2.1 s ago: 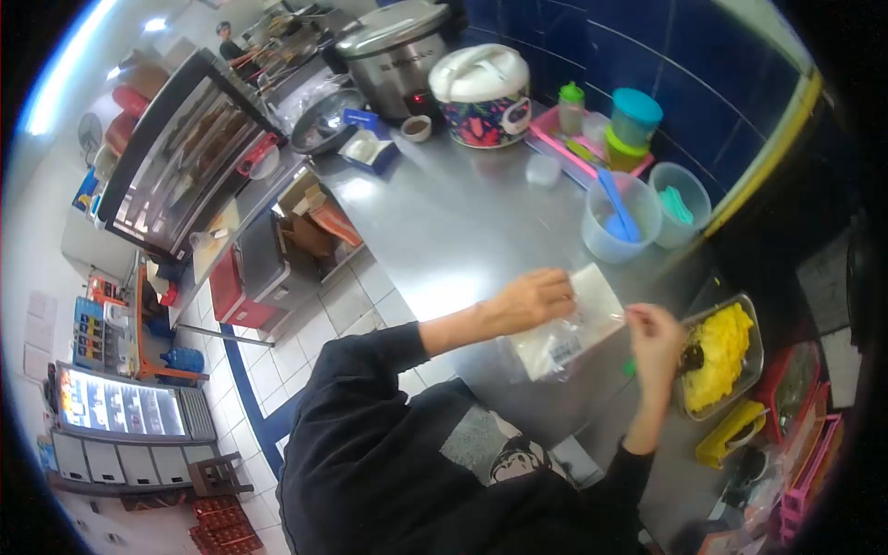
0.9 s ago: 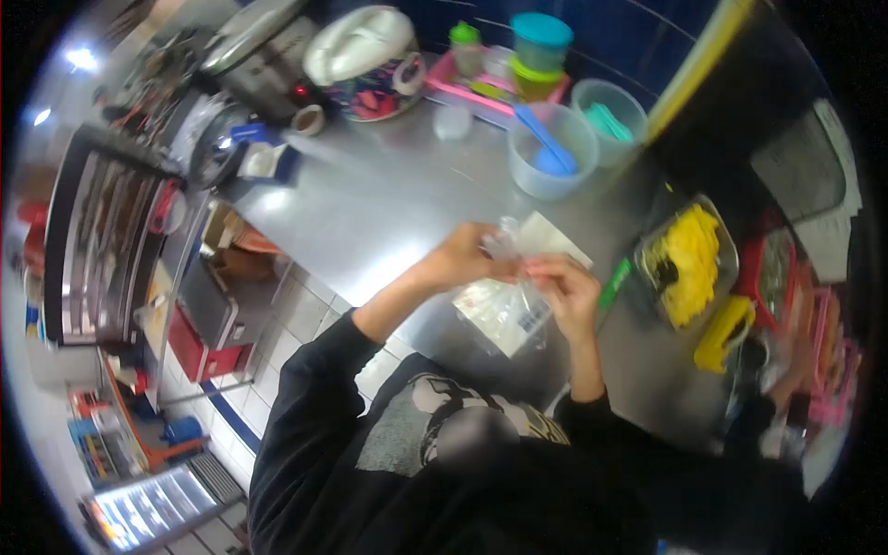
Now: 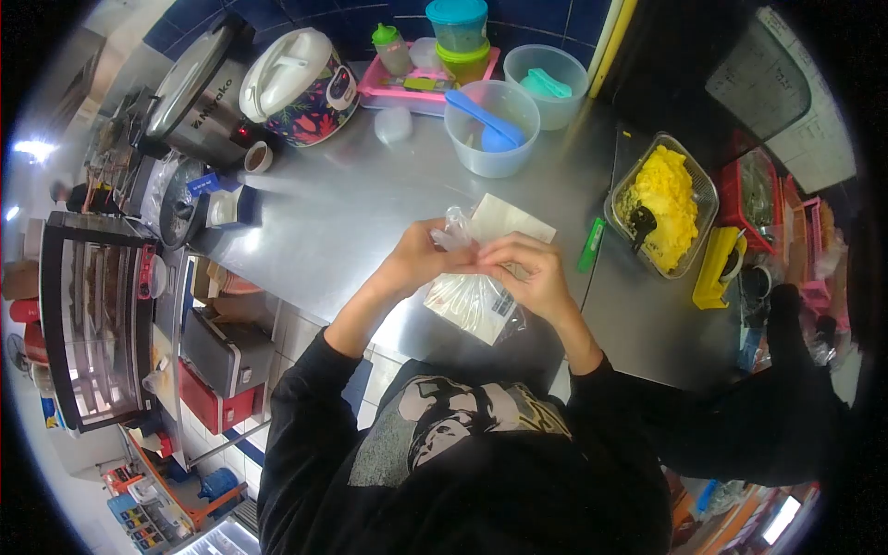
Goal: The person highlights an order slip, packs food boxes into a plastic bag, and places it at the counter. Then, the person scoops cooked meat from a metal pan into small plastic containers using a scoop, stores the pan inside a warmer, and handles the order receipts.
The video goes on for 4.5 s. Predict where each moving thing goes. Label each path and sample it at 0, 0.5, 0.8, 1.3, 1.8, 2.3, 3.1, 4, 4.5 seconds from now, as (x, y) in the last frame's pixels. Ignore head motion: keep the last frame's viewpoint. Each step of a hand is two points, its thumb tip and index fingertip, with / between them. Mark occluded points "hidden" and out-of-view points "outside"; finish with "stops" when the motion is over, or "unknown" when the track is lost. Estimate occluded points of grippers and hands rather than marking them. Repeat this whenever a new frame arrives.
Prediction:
white and red food box in clear plastic bag: (488, 271) (489, 274) (487, 268) (502, 328) outside outside hidden hidden hidden
left hand: (474, 253)/(471, 244) (470, 265)/(480, 247) (467, 265)/(480, 260) (455, 254)/(474, 259) outside outside unknown
right hand: (489, 270)/(487, 258) (508, 249)/(510, 252) (532, 244)/(530, 250) (574, 345)/(566, 343) (537, 534)/(521, 518) unknown

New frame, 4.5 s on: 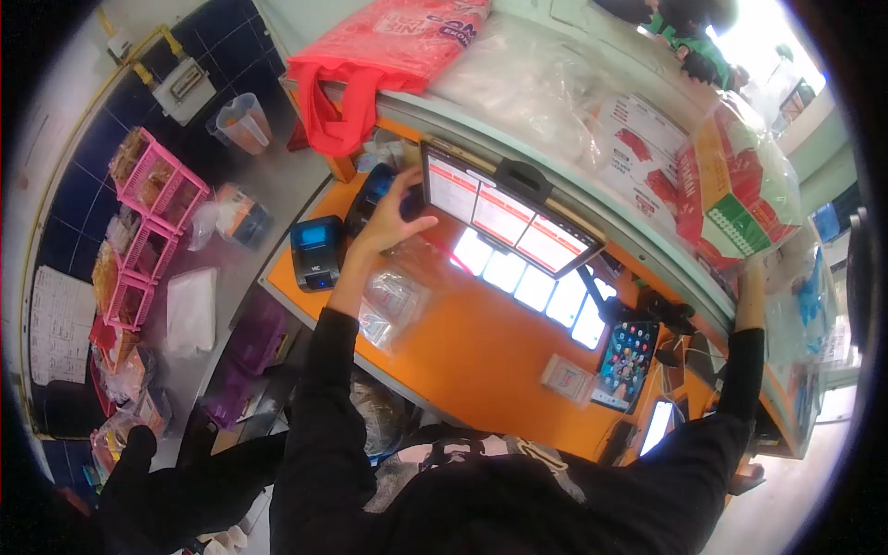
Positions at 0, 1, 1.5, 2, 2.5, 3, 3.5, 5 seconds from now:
white and red food box in clear plastic bag: hidden hidden (741, 190) (766, 154) outside outside (261, 16) hidden
orange food box in clear plastic bag: (239, 218) (239, 218) (239, 218) (240, 211) (206, 221) (188, 299) (231, 261) (735, 108)
left hand: (435, 217)/(423, 170) (431, 210)/(427, 177) (210, 255)/(197, 251) (222, 200)/(216, 206) (174, 233)/(175, 231) (130, 375)/(125, 346) (128, 386)/(100, 336) (447, 359)/(442, 350)

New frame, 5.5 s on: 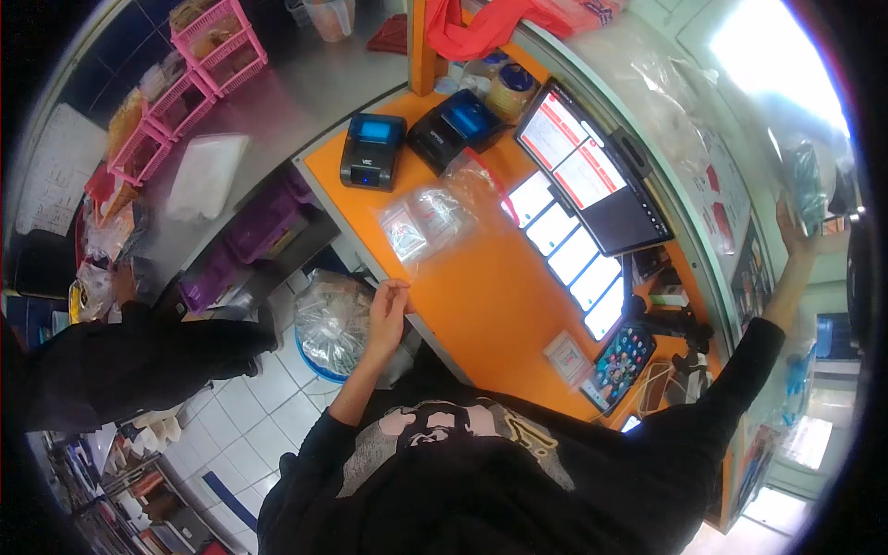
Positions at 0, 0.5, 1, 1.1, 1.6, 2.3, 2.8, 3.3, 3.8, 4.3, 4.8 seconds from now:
stack of small clear plastic containers: hidden hidden hidden hidden hidden hidden (60, 345) (60, 345) (53, 349) (45, 395) (61, 450)
left hand: (404, 290)/(406, 286) (275, 384)/(281, 366) outside outside (225, 553)/outside outside (182, 554)/outside (153, 513)/(156, 515) (132, 509)/(132, 510) (81, 468)/(78, 468) (66, 459)/(60, 457)
right hand: (811, 214)/(797, 199) (489, 387)/(472, 385) (188, 470)/(176, 465) (167, 498)/(153, 498) (243, 435)/(244, 430) (142, 521)/(141, 521) (78, 441)/(76, 438) (56, 358)/(51, 353) (54, 354)/(46, 342) (46, 402)/(40, 390) (60, 455)/(58, 445)

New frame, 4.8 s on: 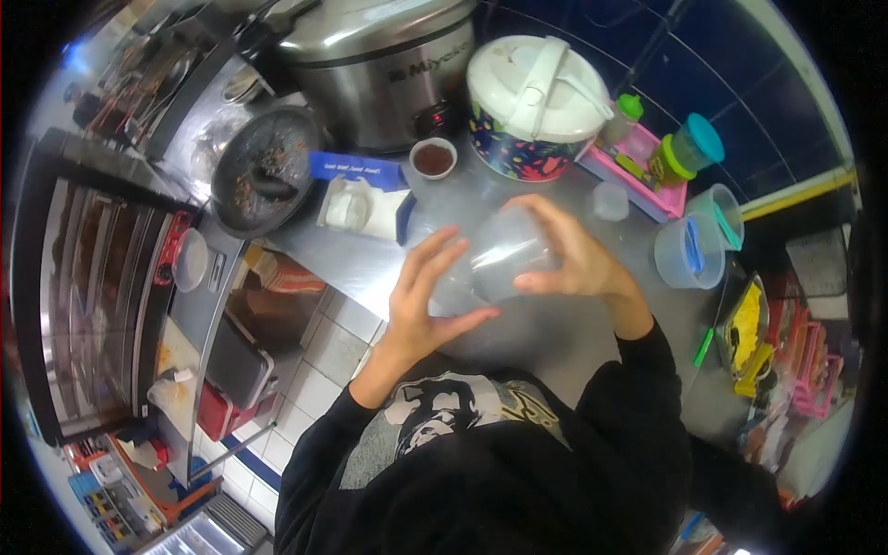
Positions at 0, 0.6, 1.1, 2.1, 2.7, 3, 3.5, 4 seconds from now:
stack of small clear plastic containers: (511, 253) (542, 282) (513, 288) (512, 301) (539, 311) (552, 314) (589, 289) (573, 305)
small clear plastic container: (455, 284) (374, 219) (374, 219) hidden (491, 285) stops
left hand: (489, 307)/(464, 246) (393, 224)/(375, 199) (394, 230)/(383, 220) (502, 333)/(497, 277) (530, 336)/(540, 282) (540, 338)/(554, 286) (536, 323)/(549, 276) (513, 318)/(525, 268)
right hand: (521, 292)/(511, 213) (542, 294)/(544, 259) (519, 302)/(523, 266) (513, 320)/(527, 276) (534, 327)/(548, 286) (547, 333)/(563, 286) (582, 311)/(601, 264) (567, 327)/(582, 282)

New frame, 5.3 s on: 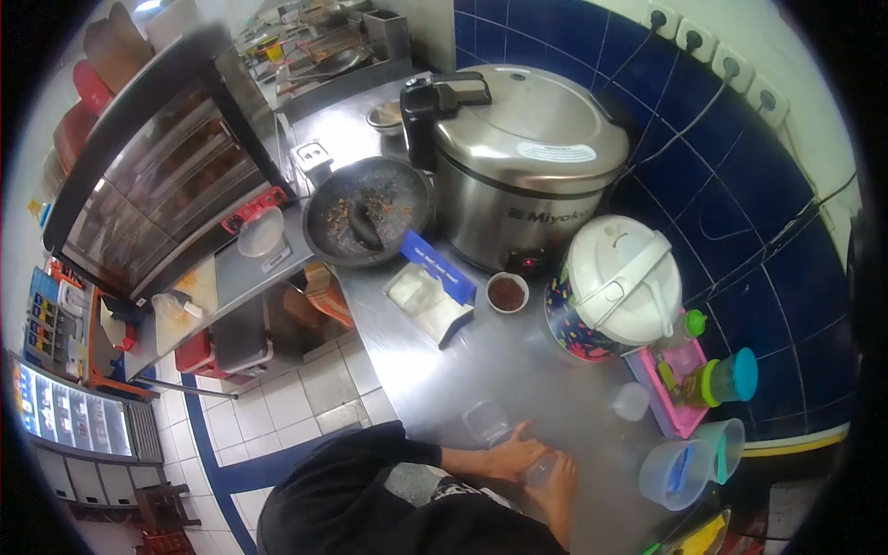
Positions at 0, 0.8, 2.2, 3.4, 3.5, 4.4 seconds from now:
stack of small clear plastic containers: (542, 470) (544, 473) (683, 348) (688, 364) (688, 364) hidden
small clear plastic container: hidden hidden (551, 467) (587, 457) (645, 432) (689, 357)
left hand: (519, 480)/(551, 448) (516, 479)/(542, 454) (477, 456)/(495, 396) (503, 467)/(533, 442) (503, 466)/(530, 440) (507, 463)/(526, 435)
right hand: (527, 487)/(557, 453) (529, 490)/(556, 455) (687, 363)/(703, 334) (576, 472)/(607, 442) (626, 441)/(660, 410) (690, 365)/(698, 336)

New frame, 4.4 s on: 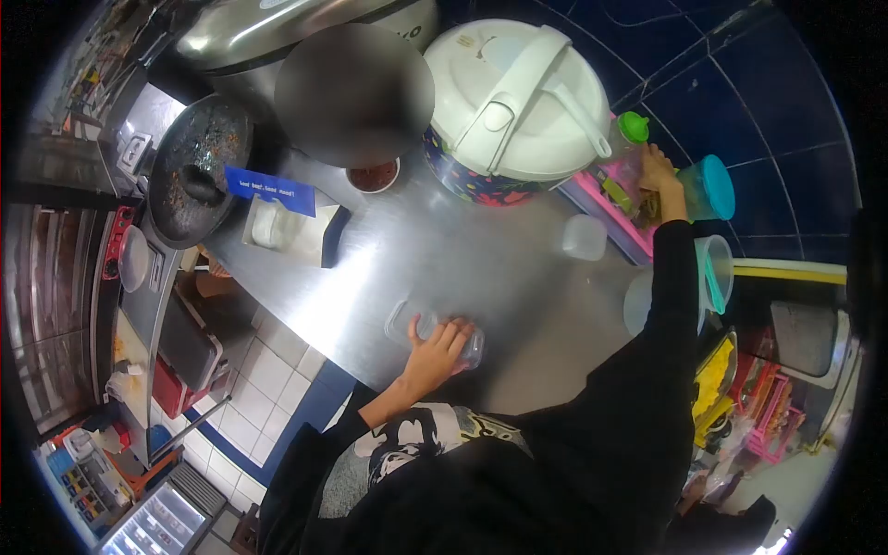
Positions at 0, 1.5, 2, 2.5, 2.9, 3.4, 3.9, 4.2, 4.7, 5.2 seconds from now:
rectangular metal pan of cooked meat: (137, 157) (137, 157) (137, 157) (137, 157) (137, 157) (132, 163) (121, 155) (95, 163) (229, 317) (331, 346)
rectangular metal pan lid: (133, 153) (133, 153) (133, 153) (133, 153) (133, 153) (129, 147) (265, 355) (486, 453) (481, 410) (491, 414)
black scoop: hidden hidden hidden hidden hidden hidden (129, 158) (99, 168) (230, 338) (317, 347)
left hand: (464, 363)/(469, 327) (377, 364)/(342, 324) (269, 407)/(258, 401) (170, 326)/(166, 323) (135, 183)/(141, 181) (135, 175)/(140, 175) (123, 182)/(123, 180) (94, 207)/(95, 196) (193, 346)/(198, 326) (293, 352)/(298, 341)
right hand: (643, 179)/(642, 144) (643, 169)/(641, 149) (629, 165)/(638, 135) (623, 183)/(629, 157) (80, 194)/(79, 178) (131, 144)/(135, 139) (235, 349)/(240, 340) (469, 463)/(476, 470) (492, 393)/(510, 390) (331, 318)/(337, 308)

